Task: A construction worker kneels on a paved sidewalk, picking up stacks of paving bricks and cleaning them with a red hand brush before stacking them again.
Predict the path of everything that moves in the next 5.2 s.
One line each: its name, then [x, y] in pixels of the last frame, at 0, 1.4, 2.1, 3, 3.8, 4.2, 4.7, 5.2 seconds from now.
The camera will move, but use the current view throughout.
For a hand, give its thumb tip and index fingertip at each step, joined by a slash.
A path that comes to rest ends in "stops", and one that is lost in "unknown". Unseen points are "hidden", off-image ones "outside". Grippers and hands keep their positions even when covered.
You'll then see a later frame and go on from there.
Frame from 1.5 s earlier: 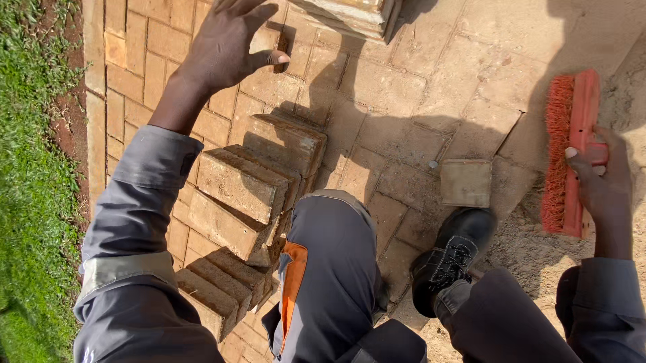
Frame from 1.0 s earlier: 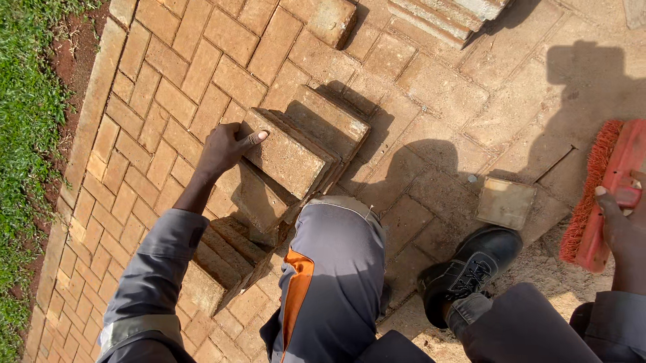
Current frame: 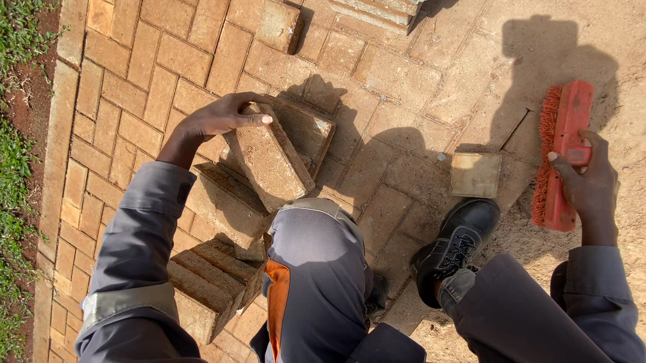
red hand brush: [563, 156] [608, 126] [633, 131] outside [584, 145] [609, 145] [560, 96] [601, 69]
tan rectangular paving brick: [271, 156] [515, 69] [533, 62] [579, 41] [589, 42] [579, 39] [489, 42] [488, 38]
left hand: [271, 124]/[266, 117] [488, 88]/[493, 36] [508, 86]/[526, 9] [568, 72]/outside [566, 10]/[640, 19] [592, 13]/[626, 11] [501, 65]/[471, 19] [473, 60]/[437, 25]
right hand: [554, 157]/[581, 137] [590, 118]/[623, 94] [627, 130]/outside outside [587, 136]/[599, 118] [620, 135]/[635, 118] [553, 105]/[580, 75] [572, 79]/[611, 38]

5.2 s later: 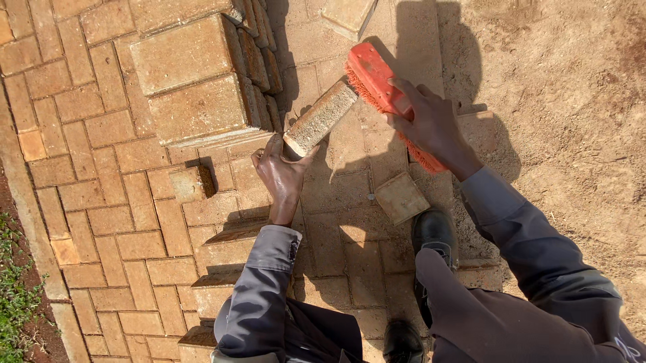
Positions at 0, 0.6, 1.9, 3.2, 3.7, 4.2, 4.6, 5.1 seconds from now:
red hand brush: [396, 106] [435, 135] [440, 156] [450, 169] [444, 165] [446, 177] [454, 177] [460, 178]
tan rectangular paving brick: [321, 118] [305, 143] outside hidden hidden hidden hidden hidden
tan rectangular paving brick: hidden hidden hidden [228, 298] [242, 285] [258, 275] [250, 281] [284, 251]
left hand: [317, 143]/[280, 134] [335, 143]/[305, 112] [192, 20]/outside [194, 285]/[163, 280] [212, 273]/[199, 300] [237, 243]/[223, 254] [219, 260]/[227, 256] [298, 260]/[266, 248]
right hand: [383, 123]/[386, 84] [421, 138]/[431, 106] [431, 154]/[431, 131] [442, 171]/[449, 146] [436, 174]/[443, 145] [439, 185]/[446, 157] [448, 186]/[452, 157] [451, 181]/[456, 152]

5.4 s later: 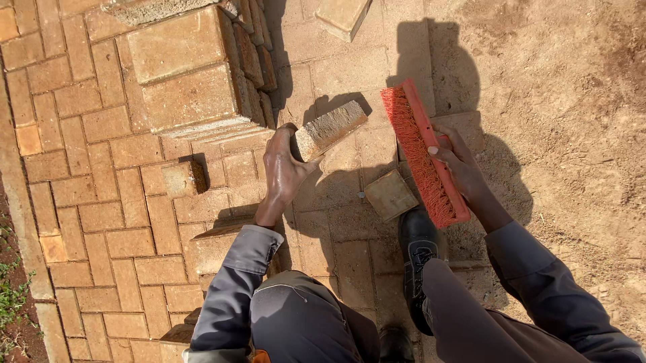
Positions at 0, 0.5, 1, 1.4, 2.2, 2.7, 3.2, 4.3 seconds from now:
red hand brush: [425, 153] [410, 121] [369, 154] [438, 109] [408, 132] [465, 153] [425, 129] [439, 140]
tan rectangular paving brick: [331, 129] [328, 126] [329, 126] [347, 111] [352, 116] [372, 98] [337, 86] [335, 100]
left hand: [322, 156]/[294, 129] [319, 152]/[290, 125] [324, 148]/[297, 122] [354, 138]/[331, 93] [359, 140]/[325, 93] [364, 117]/[379, 116] [331, 121]/[298, 84] [363, 101]/[342, 76]
right hand: [429, 144]/[429, 122] [394, 129]/[400, 98] [368, 157]/[368, 122] [428, 116]/[446, 80] [401, 143]/[409, 97] [451, 143]/[472, 115] [415, 130]/[427, 103] [431, 138]/[444, 110]

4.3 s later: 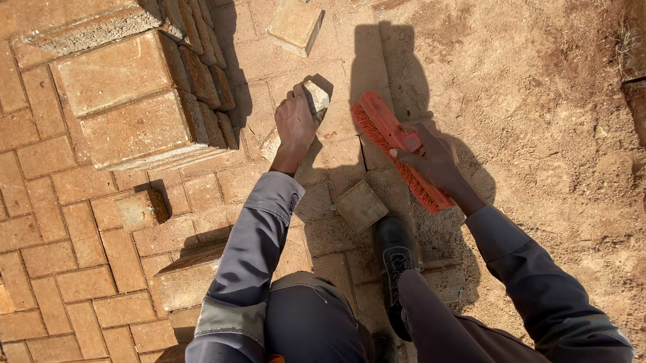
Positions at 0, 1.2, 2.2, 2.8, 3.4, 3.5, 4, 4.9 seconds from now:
red hand brush: [402, 152] [415, 177] [399, 188] [393, 192] [399, 196] [400, 200] [353, 180] [379, 144]
tan rectangular paving brick: [298, 118] [78, 92] hidden hidden hidden hidden [98, 74] [98, 74]
tan rectangular paving brick: [189, 281] [189, 281] [189, 281] [201, 292] [233, 265] [252, 276] [295, 157] [311, 135]
left hand: [326, 117]/[302, 94] [141, 113]/[70, 74] [139, 286]/[103, 273] [169, 272]/[157, 294] [226, 270]/[215, 260] [247, 277]/[232, 254] [297, 168]/[275, 145] [305, 163]/[286, 132]
right hand: [394, 152]/[403, 123] [410, 176]/[415, 155] [397, 190]/[401, 169] [386, 193]/[393, 171] [391, 201]/[401, 174] [390, 197]/[402, 169] [351, 188]/[354, 143] [372, 150]/[379, 119]

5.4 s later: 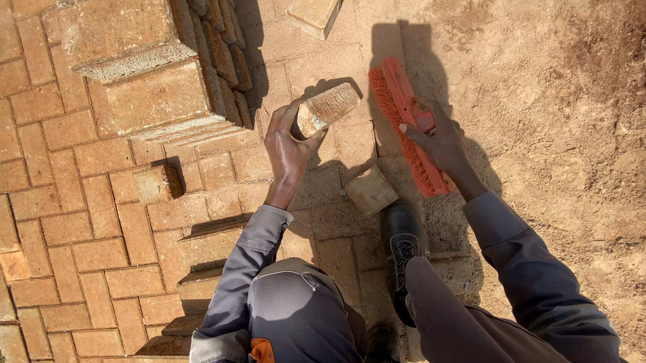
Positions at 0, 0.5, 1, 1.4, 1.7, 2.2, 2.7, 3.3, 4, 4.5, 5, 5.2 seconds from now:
red hand brush: [410, 127] [406, 120] [432, 132] [452, 152] [445, 149] [393, 130] [360, 165] [409, 168] [392, 187] [388, 185] [388, 183] [373, 181]
tan rectangular paving brick: [327, 108] [348, 109] [344, 99] [350, 108] [326, 120] [314, 137] [303, 141] [290, 164] [208, 166] [130, 106] [142, 90] [146, 96]
left hand: [322, 136]/[301, 103] [353, 134]/[317, 87] [356, 131]/[332, 65] [340, 103]/[354, 90] [317, 140]/[292, 117] [308, 157]/[276, 138] [299, 165]/[267, 148] [306, 171]/[290, 144] [234, 174]/[179, 168] [173, 135]/[79, 110] [158, 115]/[88, 96] [146, 125]/[91, 103]
right hand: [399, 131]/[414, 102] [403, 136]/[421, 93] [422, 133]/[443, 100] [440, 148]/[450, 128] [418, 153]/[431, 122] [367, 139]/[377, 105] [357, 162]/[360, 128] [386, 175]/[392, 144] [378, 179]/[381, 148] [379, 174]/[385, 141] [389, 172]/[395, 151] [378, 171]/[386, 152]

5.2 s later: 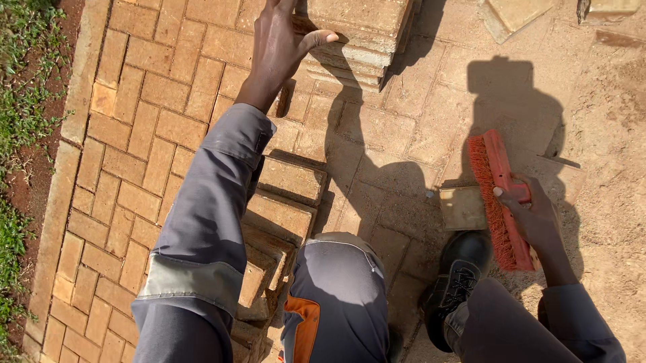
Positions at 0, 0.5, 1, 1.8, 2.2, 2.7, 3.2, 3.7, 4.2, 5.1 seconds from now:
red hand brush: [502, 200] [487, 208] [504, 217] [520, 157] [520, 157] [520, 157] [520, 157] [520, 157] [500, 182] [463, 214]
tan rectangular paving brick: [252, 277] [252, 277] [225, 264] [385, 169] [383, 167] [381, 170] [379, 173] [377, 175] [389, 164] [393, 160]
square half paving brick: [463, 209] [463, 209] [463, 209] [460, 211] [459, 198] [453, 200] [420, 295] [410, 326] stops
left hand: [336, 41]/outside [205, 263]/[176, 251] [210, 257]/[208, 235] [403, 164]/[407, 147] [410, 178]/[409, 148] unknown
right hand: [496, 193]/[508, 180] [489, 198]/[505, 183] [497, 204]/[513, 192] [459, 234]/[465, 195] [463, 224]/[464, 179] [468, 215]/[461, 178] [421, 305]/[427, 271] [470, 189]/[496, 166] [474, 186]/[502, 170] [440, 239]/[462, 234]

